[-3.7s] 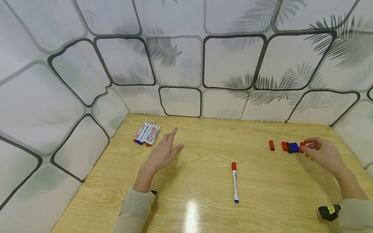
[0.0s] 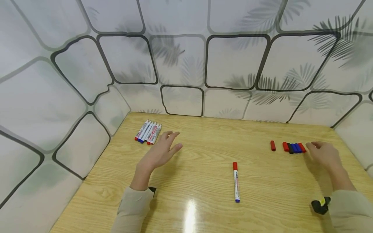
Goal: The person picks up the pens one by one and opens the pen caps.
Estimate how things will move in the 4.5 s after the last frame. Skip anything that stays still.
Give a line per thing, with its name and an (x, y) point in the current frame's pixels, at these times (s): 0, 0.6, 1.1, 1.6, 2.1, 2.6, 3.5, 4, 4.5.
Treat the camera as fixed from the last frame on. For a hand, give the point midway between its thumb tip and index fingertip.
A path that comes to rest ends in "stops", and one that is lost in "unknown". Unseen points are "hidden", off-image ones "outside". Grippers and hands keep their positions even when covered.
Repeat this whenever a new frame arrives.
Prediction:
white marker with blue end: (237, 185) (237, 185) (237, 185) (237, 185) (237, 185) (237, 185) (237, 185) (237, 186) (227, 188)

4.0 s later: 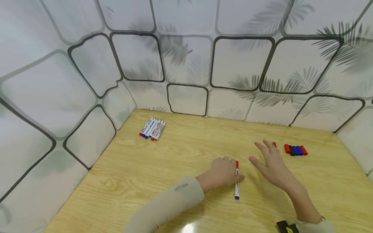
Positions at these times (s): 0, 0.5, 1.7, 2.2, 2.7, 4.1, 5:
white marker with blue end: (237, 183) (227, 184) (219, 157) (221, 155) (225, 159) (229, 164) (225, 166)
red marker cap: (237, 164) (238, 169) (228, 155) (230, 156) (234, 160) (238, 166) (234, 167)
left hand: (236, 173) (230, 177) (220, 157) (221, 156) (225, 161) (228, 166) (222, 168)

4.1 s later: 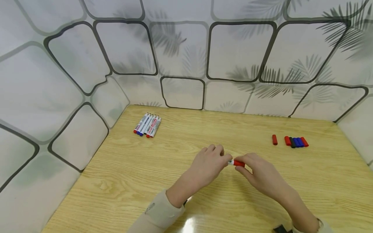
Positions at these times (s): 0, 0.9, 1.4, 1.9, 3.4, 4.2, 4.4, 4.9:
white marker with blue end: (230, 162) (225, 165) (224, 162) (211, 147) (178, 123) (151, 104) (149, 102) (139, 106)
red marker cap: (239, 164) (234, 165) (234, 162) (278, 144) (260, 152) stops
left hand: (228, 163) (222, 166) (221, 166) (206, 151) (179, 124) (152, 103) (150, 102) (140, 105)
right hand: (235, 166) (231, 167) (232, 163) (271, 147) (256, 154) stops

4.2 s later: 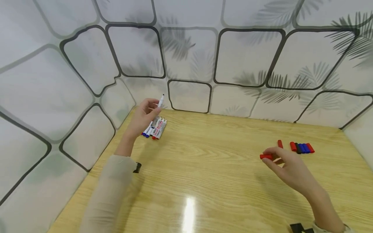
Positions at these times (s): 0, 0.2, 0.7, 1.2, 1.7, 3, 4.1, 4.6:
white marker with blue end: (159, 106) (157, 104) (146, 108) (144, 119) (146, 118) (146, 121) (146, 125) hidden
red marker cap: (266, 157) (265, 157) (266, 157) (266, 157) (266, 158) (266, 159) (272, 155) (276, 154)
left hand: (160, 106) (158, 104) (147, 106) (144, 119) (146, 118) (144, 118) (130, 112) (154, 117)
right hand: (262, 159) (262, 159) (262, 159) (263, 159) (262, 160) (262, 160) (268, 157) (272, 156)

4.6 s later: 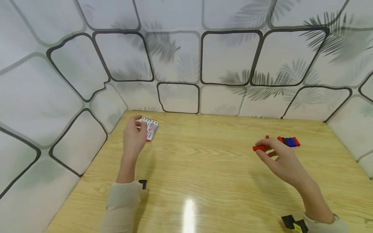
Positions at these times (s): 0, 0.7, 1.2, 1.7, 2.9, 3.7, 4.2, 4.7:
red marker cap: (259, 148) (261, 147) (260, 148) (259, 149) (276, 142) (289, 138) (300, 137) (309, 134)
left hand: (143, 119) (153, 120) (151, 120) (151, 120) (151, 121) (152, 121) (152, 122) (148, 122)
right hand: (256, 150) (262, 148) (260, 149) (258, 150) (275, 141) (288, 137) (297, 136) (307, 130)

